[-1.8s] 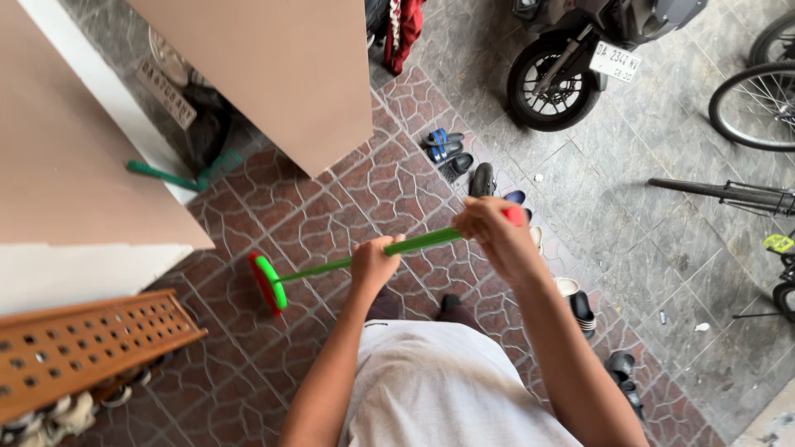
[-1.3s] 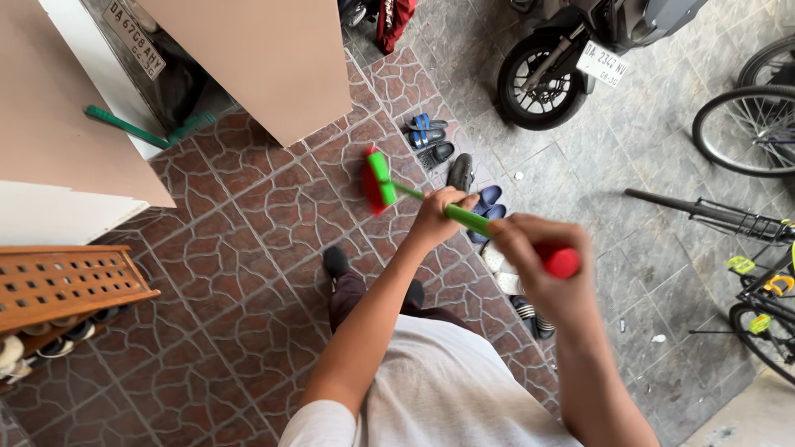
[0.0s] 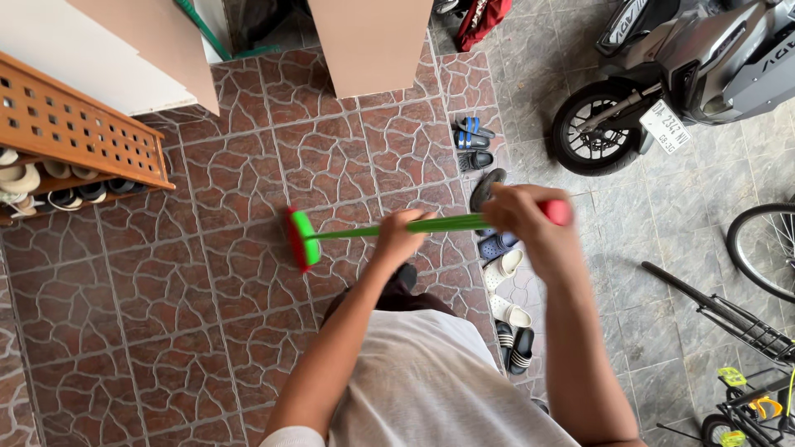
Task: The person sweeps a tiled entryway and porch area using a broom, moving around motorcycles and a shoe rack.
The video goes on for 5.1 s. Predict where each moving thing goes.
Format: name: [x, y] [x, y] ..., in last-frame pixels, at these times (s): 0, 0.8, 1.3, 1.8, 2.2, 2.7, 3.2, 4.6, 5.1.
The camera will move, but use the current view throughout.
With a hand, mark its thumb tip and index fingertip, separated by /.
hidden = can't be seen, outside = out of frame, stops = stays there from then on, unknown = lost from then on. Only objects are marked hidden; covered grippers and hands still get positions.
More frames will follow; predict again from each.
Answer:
green broom with red bristles and red end cap: [400, 228] [416, 228] [250, 256] [296, 227] [360, 215] [285, 255] [192, 285] [420, 341] [356, 343]
left hand: [432, 215]/[423, 227] [466, 232]/[451, 231] [299, 244]/[295, 253] [347, 214]/[345, 213] [407, 209]/[407, 212] [351, 247]/[341, 253] [244, 269]/[232, 279] [444, 311]/[444, 303] [375, 308]/[369, 320]
right hand: [507, 191]/[499, 210] [406, 278]/[415, 289] [330, 203]/[327, 228] [328, 249]/[327, 259] [273, 290]/[294, 302] [352, 261]/[347, 302] [230, 278]/[226, 288] [577, 383]/[571, 402] [424, 347]/[440, 375]

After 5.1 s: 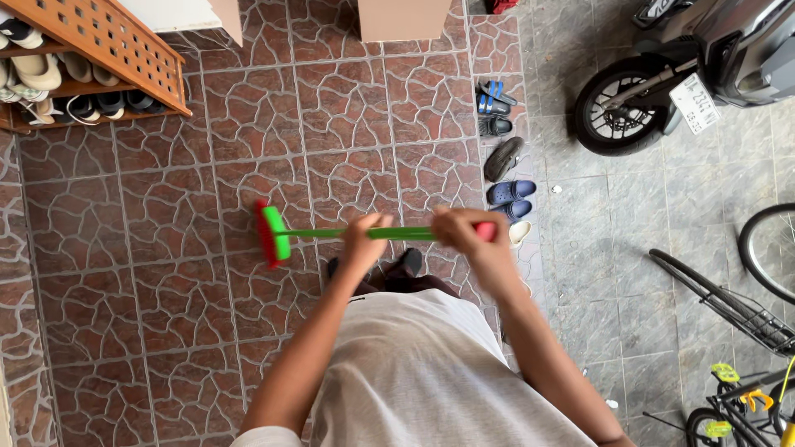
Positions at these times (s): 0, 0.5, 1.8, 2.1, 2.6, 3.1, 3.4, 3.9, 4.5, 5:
green broom with red bristles and red end cap: [369, 232] [483, 225] [246, 327] [332, 342] [432, 346] [411, 351] [347, 290] [358, 273] [534, 323] outside
left hand: [388, 217]/[381, 231] [510, 219]/[503, 223] [281, 299]/[272, 305] [376, 320]/[371, 316] [462, 322]/[465, 320] [434, 322]/[437, 318] [356, 272]/[359, 280] [368, 249]/[373, 249] [546, 300]/[536, 299] outside
right hand: [444, 212]/[456, 245] [482, 265]/[487, 277] [300, 334]/[308, 355] [410, 390]/[403, 411] [366, 422]/[371, 440] outside [433, 270]/[423, 289] [424, 249]/[415, 274] [542, 388]/[534, 397] outside

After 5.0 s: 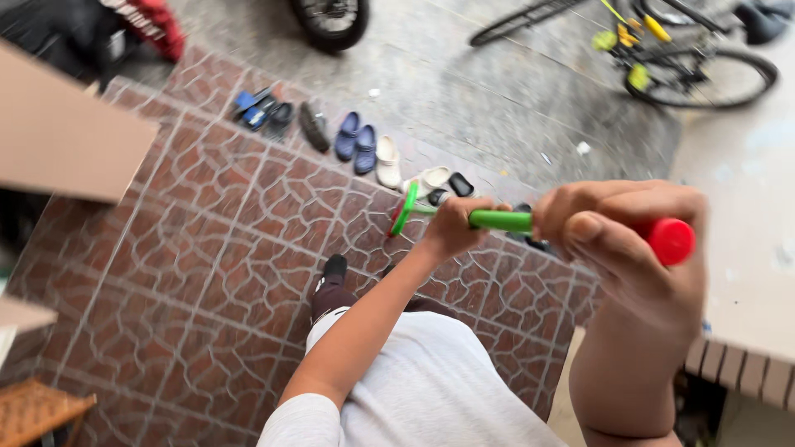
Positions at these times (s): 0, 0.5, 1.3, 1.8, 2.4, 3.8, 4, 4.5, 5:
green broom with red bristles and red end cap: [472, 219] [412, 212] [473, 398] [407, 342] outside [271, 414] outside [284, 403] [325, 318]
left hand: [493, 216]/[499, 214] [440, 223]/[418, 226] [453, 415]/[461, 410] [416, 344]/[403, 332] outside [306, 430]/[305, 409] outside [292, 398]/[298, 400] [343, 331]/[338, 313]
right hand: [587, 206]/[587, 259] [461, 240]/[449, 266] [501, 446]/[478, 442] [411, 442]/outside outside outside outside outside [277, 403]/[257, 403]

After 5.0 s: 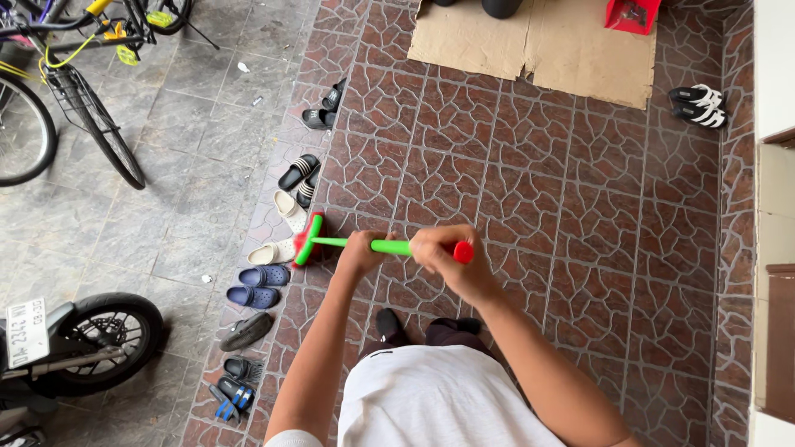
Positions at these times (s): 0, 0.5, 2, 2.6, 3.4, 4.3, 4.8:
green broom with red bristles and red end cap: [373, 246] [461, 247] [534, 239] [566, 228] [459, 158] [402, 115] [445, 94]
left hand: [398, 240]/[386, 248] [475, 253]/[475, 247] [553, 239]/[547, 240] [568, 242]/[574, 237] [475, 165]/[463, 177] [431, 131]/[427, 138] [457, 106]/[450, 119]
right hand: [417, 254]/[422, 272] [499, 222]/[502, 257] [685, 242]/[700, 289] [657, 225]/[663, 242] [550, 133]/[540, 145] [432, 51]/[440, 77] [523, 27]/[537, 54]

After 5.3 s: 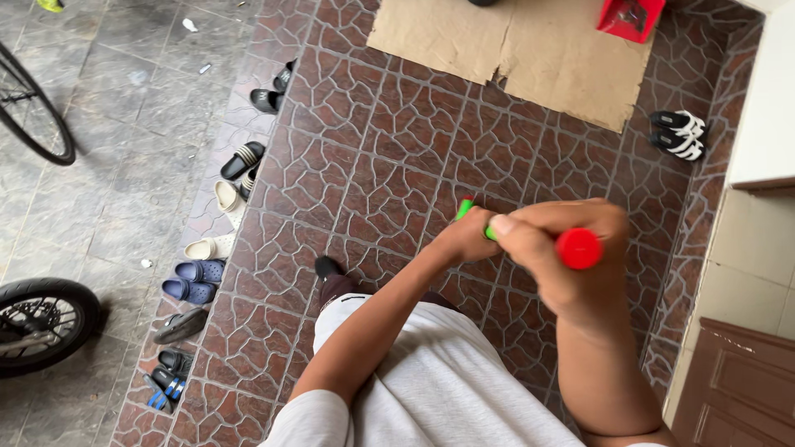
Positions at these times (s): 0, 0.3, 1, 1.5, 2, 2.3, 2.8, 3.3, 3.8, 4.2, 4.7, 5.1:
green broom with red bristles and red end cap: [489, 231] [475, 213] [307, 133] [429, 150] [512, 243] [468, 248] [317, 230] [304, 216] [527, 275] [515, 240] [372, 154] [286, 105]
left hand: [505, 244]/[507, 235] [491, 232]/[492, 223] [340, 138]/[327, 148] [458, 178]/[475, 170] [540, 242]/[544, 245] [471, 263]/[472, 252] [344, 238]/[358, 231] [345, 208]/[338, 216] [536, 290]/[548, 277] [517, 261]/[519, 249] [393, 173]/[406, 166] [318, 120]/[313, 124]
right hand: [517, 220]/[509, 237] [484, 207]/[488, 223] [338, 145]/[338, 157] [526, 95]/[526, 163] [505, 202]/[514, 235] [479, 271]/[512, 287] [321, 274]/[358, 287] [363, 261]/[353, 260] [556, 296]/[548, 314] [531, 247]/[543, 271] [401, 173]/[410, 190] [302, 108]/[302, 121]

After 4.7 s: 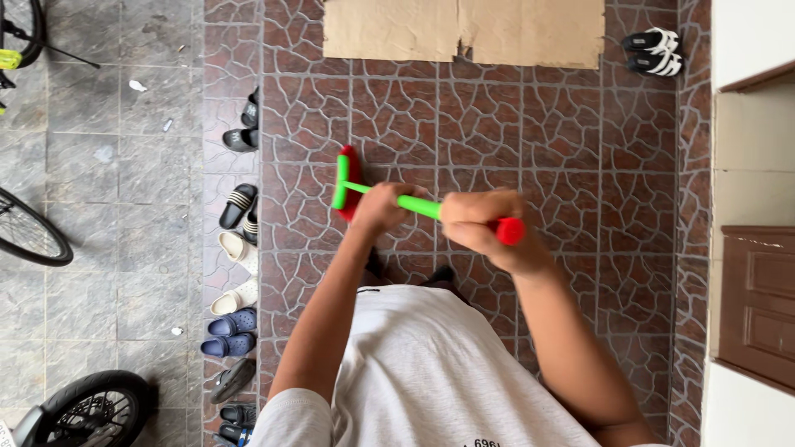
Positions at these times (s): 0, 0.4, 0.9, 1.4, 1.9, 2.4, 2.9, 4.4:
green broom with red bristles and red end cap: [400, 201] [296, 173] [420, 152] [433, 121] [380, 81] [548, 38] [494, 5] outside
left hand: [415, 202]/[425, 191] [322, 169]/[318, 173] [465, 169]/[465, 169] [463, 144]/[459, 144] [391, 96]/[387, 102] [551, 82]/[557, 73] [511, 70]/[512, 68] outside
right hand: [455, 232]/[468, 246] [330, 189]/[333, 200] [449, 124]/[443, 162] [427, 107]/[455, 120] [442, 56]/[442, 76] outside outside outside

